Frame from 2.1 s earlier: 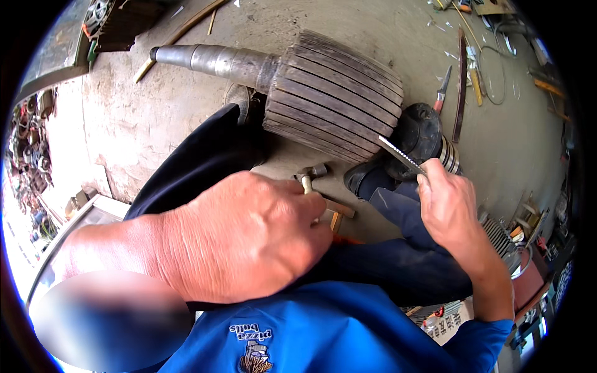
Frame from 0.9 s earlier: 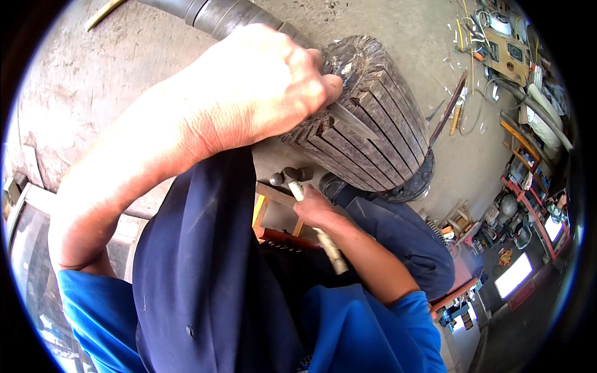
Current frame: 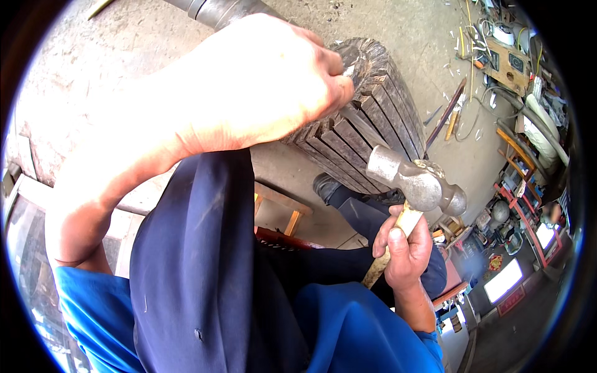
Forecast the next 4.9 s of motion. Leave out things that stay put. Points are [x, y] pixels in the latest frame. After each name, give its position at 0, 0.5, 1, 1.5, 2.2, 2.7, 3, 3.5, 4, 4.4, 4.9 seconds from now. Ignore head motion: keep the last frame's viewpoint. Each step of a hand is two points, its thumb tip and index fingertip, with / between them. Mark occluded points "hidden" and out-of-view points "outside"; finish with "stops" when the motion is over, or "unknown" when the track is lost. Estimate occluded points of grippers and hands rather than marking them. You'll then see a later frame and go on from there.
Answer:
flat steel saw blade: [353, 117] [355, 119] [343, 113] [357, 113] [355, 109] [357, 115] [349, 114] [340, 113] [347, 121] [290, 126] [316, 111]
ball-peen hammer with wooden handle: [412, 201] [413, 213] [424, 200] [432, 204] [413, 178] [404, 193] [405, 205] [372, 186] [394, 203] [384, 209] [385, 210]
left hand: [321, 92]/[317, 85] [319, 98]/[318, 89] [328, 96]/[317, 85] [337, 92]/[331, 83] [325, 91]/[318, 84] [330, 103]/[316, 91] [324, 105]/[314, 91] [308, 103]/[318, 88] [282, 110]/[323, 83] [250, 123]/[276, 98] [280, 107]/[302, 85]
right hand: [394, 229]/[392, 210] [389, 237]/[393, 215] [400, 228]/[403, 203] [390, 218]/[402, 198] [394, 213]/[402, 191] [382, 221]/[391, 203] [373, 220]/[379, 206] [354, 209]/[366, 196] [367, 218]/[375, 207] [349, 227]/[360, 206] [350, 228]/[361, 207]

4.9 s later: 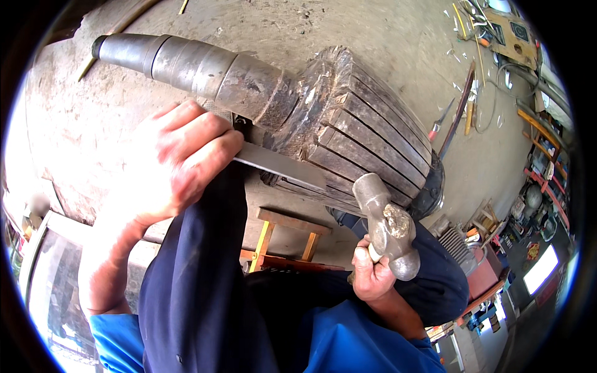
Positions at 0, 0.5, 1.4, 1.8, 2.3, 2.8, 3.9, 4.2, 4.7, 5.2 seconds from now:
flat steel saw blade: [261, 159] [291, 155] [301, 164] [291, 153] [299, 168] [304, 167] [302, 167] [296, 172] [294, 172] [313, 174]
ball-peen hammer with wooden handle: [387, 231] [405, 230] [411, 230] [381, 213] [383, 245] [357, 261] [364, 231] [362, 222] [368, 213] [409, 226]
left hand: [223, 164]/[236, 136] [256, 142]/[240, 131] [268, 134]/[265, 129] [268, 142]/[252, 133] [257, 162]/[268, 142] [253, 160]/[275, 140] [258, 158]/[276, 139] [261, 154]/[277, 135] [261, 149]/[274, 133] [285, 155]/[262, 148]
right hand: [352, 253]/[362, 230] [374, 248]/[382, 234] [363, 247]/[380, 226] [354, 244]/[366, 225] [346, 272]/[366, 251] [328, 269]/[344, 247] [333, 262]/[349, 240] [328, 260]/[352, 232] [344, 250]/[361, 223] [384, 255]/[384, 227]

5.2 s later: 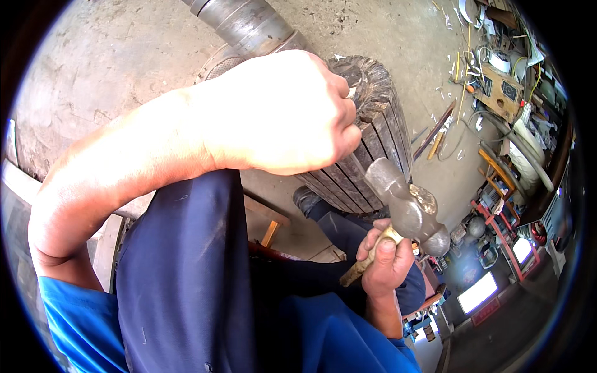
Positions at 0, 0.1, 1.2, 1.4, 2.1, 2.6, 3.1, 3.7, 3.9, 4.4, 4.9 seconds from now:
flat steel saw blade: [354, 160] [355, 158] [333, 157] [340, 141] [343, 155] [340, 151] [339, 142] [350, 150] [350, 150] [358, 156] [341, 137]
ball-peen hammer with wooden handle: [403, 220] [408, 222] [380, 231] [363, 214] [342, 238] [353, 237] [371, 208] [392, 211] [393, 217] [415, 223] [376, 204]
left hand: [327, 137]/[314, 124] [326, 135]/[313, 122] [319, 135]/[311, 122] [314, 124]/[307, 112] [302, 131]/[313, 117] [302, 123]/[311, 115] [308, 123]/[308, 115] [319, 136]/[309, 122] [325, 137]/[312, 122] [318, 124]/[312, 111] [311, 121]/[302, 107]
right hand: [386, 241]/[376, 220] [392, 245]/[380, 221] [347, 236]/[356, 217] [341, 236]/[352, 224] [328, 251]/[351, 226] [331, 252]/[347, 230] [338, 245]/[360, 223] [373, 232]/[369, 218] [385, 240]/[373, 215] [412, 247]/[390, 215] [357, 240]/[365, 216]

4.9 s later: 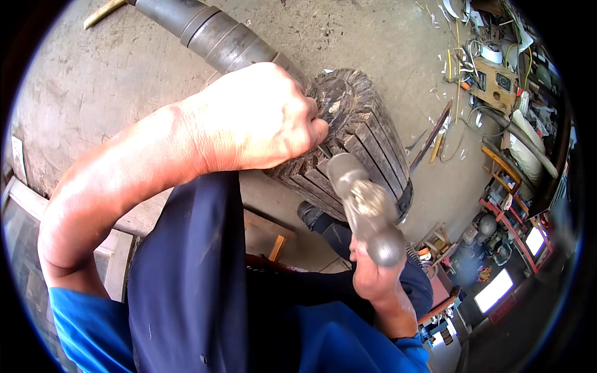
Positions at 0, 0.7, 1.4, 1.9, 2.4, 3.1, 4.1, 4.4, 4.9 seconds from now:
flat steel saw blade: [324, 151] [321, 159] [317, 150] [270, 106] [283, 137] [369, 200] [335, 172] [365, 207] [363, 205]
ball-peen hammer with wooden handle: [368, 211] [355, 232] [362, 230] [343, 226] [282, 216] [258, 215] stops
left hand: [294, 139]/[283, 127] [289, 145]/[288, 133] [274, 132]/[269, 123] [227, 88]/[241, 80] [253, 161]/[257, 146] [231, 82]/[242, 70] [223, 81]/[229, 71] [216, 90]/[222, 81] [215, 113]/[216, 108]
right hand: [352, 247]/[358, 224] [332, 253]/[350, 231] [340, 251]/[352, 234] [337, 249]/[344, 241] [291, 236]/[294, 214] [379, 226]/[384, 219] [352, 197]/[356, 195] [379, 229]/[384, 223] [380, 227]/[384, 217]

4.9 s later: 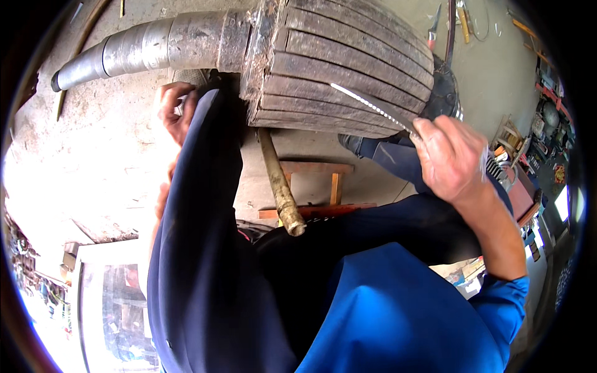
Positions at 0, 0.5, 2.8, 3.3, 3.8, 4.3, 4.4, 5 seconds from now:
flat steel saw blade: [382, 113] [394, 107] [335, 138] [360, 161] [358, 148] [282, 94] [289, 92] [281, 86]
ball-peen hammer with wooden handle: [274, 170] [274, 170] [432, 234] [456, 282] [482, 293] [466, 264] [466, 268] [470, 293]
left hand: [193, 93]/[192, 89] [209, 83]/[206, 83] [299, 136]/[315, 106] [311, 148]/[319, 117] [305, 140]/[315, 112] [334, 176]/[357, 143] [344, 185]/[363, 157] [335, 180]/[355, 153]
right hand: [419, 136]/[417, 121] [416, 132]/[418, 122] [408, 252]/[434, 223] [387, 271]/[392, 240] [422, 282]/[461, 248] [439, 281]/[428, 267] [428, 297]/[428, 275] [418, 306]/[428, 272]

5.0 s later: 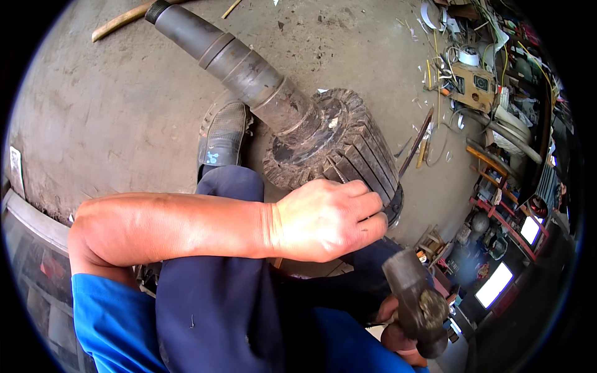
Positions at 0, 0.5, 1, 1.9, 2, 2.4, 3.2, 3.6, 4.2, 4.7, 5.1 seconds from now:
flat steel saw blade: [340, 176] [341, 180] [339, 177] [380, 223] [381, 224] [376, 226] [380, 230] [375, 229] [373, 238] [366, 243] [367, 238]
ball-peen hammer with wooden handle: [417, 306] [418, 293] [405, 299] [429, 289] [427, 297] [425, 293] [412, 283] [402, 294] [409, 306] [387, 315] [400, 298]
left hand: [353, 235]/[370, 222] [353, 238]/[370, 225] [347, 237]/[364, 225] [343, 217]/[367, 207] [343, 218]/[367, 208] [343, 219]/[362, 210] [352, 225]/[364, 214] [349, 223]/[359, 215] [349, 231]/[359, 222] [344, 233]/[352, 224] [345, 228]/[352, 222]
right hand: [378, 328]/[381, 306] [398, 315]/[384, 309] [367, 328]/[376, 308] [426, 317]/[388, 298] [422, 322]/[387, 299] [419, 327]/[385, 301] [416, 316]/[387, 295] [377, 320]/[381, 300] [380, 317]/[377, 302] [361, 319]/[366, 309] [365, 323]/[372, 304]

